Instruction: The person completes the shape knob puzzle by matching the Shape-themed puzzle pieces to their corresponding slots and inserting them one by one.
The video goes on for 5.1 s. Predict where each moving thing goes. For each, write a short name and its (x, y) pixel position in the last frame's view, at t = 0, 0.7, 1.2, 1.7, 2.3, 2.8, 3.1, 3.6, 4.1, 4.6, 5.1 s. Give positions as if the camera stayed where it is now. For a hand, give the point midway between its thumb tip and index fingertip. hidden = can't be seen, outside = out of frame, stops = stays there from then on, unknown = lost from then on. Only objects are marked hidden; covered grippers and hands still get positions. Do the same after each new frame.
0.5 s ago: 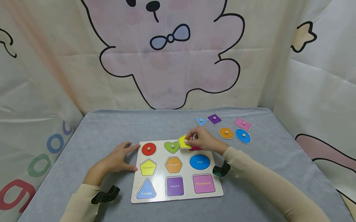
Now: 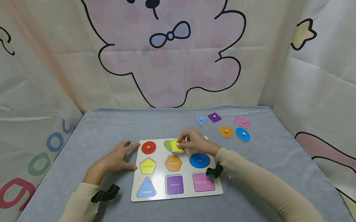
yellow pentagon puzzle piece: (177, 146) (167, 155) (159, 161) (149, 167) stops
right hand: (180, 146) (169, 156) (161, 162) (151, 168) (148, 169) (148, 169) (148, 169) (151, 164) (158, 153) (168, 145) (183, 140)

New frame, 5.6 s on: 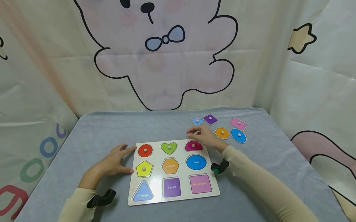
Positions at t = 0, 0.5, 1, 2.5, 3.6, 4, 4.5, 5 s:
orange hexagon puzzle piece: (222, 133) (222, 133) hidden (221, 133) (217, 133) (214, 134) (208, 135) (204, 140)
right hand: (190, 136) (201, 132) (213, 130) (225, 133) (221, 133) (217, 134) (211, 136) (207, 141)

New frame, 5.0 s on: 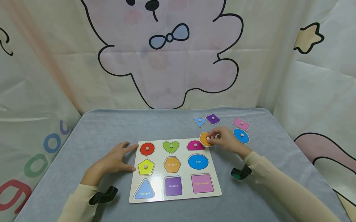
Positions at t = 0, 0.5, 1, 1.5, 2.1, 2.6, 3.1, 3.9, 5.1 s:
orange hexagon puzzle piece: (207, 139) (201, 143) (194, 146) (186, 151) (177, 160) (172, 164) stops
right hand: (210, 140) (204, 144) (196, 148) (188, 152) (179, 161) (174, 165) (173, 167) (173, 163) (198, 142)

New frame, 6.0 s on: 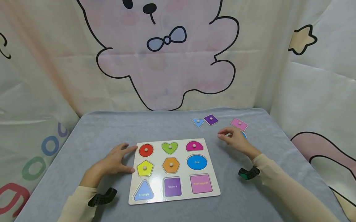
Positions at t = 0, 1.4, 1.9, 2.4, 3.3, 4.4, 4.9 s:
blue oval puzzle piece: (243, 136) (239, 136) (239, 135) (233, 134) (223, 136) (205, 151) (199, 161)
right hand: (221, 136) (243, 137) (243, 135) (237, 134) (226, 136) (210, 152) (202, 162)

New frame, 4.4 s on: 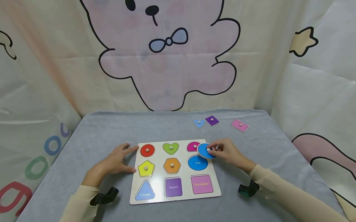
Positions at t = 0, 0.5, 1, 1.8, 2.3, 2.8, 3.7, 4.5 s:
blue oval puzzle piece: (206, 151) (200, 161) stops
right hand: (211, 152) (203, 163) (201, 164) (199, 163) (202, 152) (205, 144) (204, 128) (201, 123)

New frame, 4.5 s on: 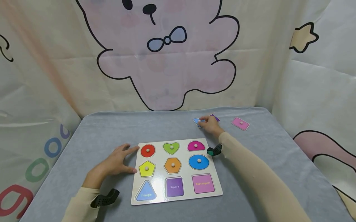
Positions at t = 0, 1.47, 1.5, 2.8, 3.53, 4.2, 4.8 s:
light blue triangle puzzle piece: (199, 121) (190, 125) (190, 125) (171, 144) (157, 165) (152, 177) (148, 187)
right hand: (201, 122) (194, 124) (193, 124) (173, 145) (159, 167) (154, 179) (149, 188)

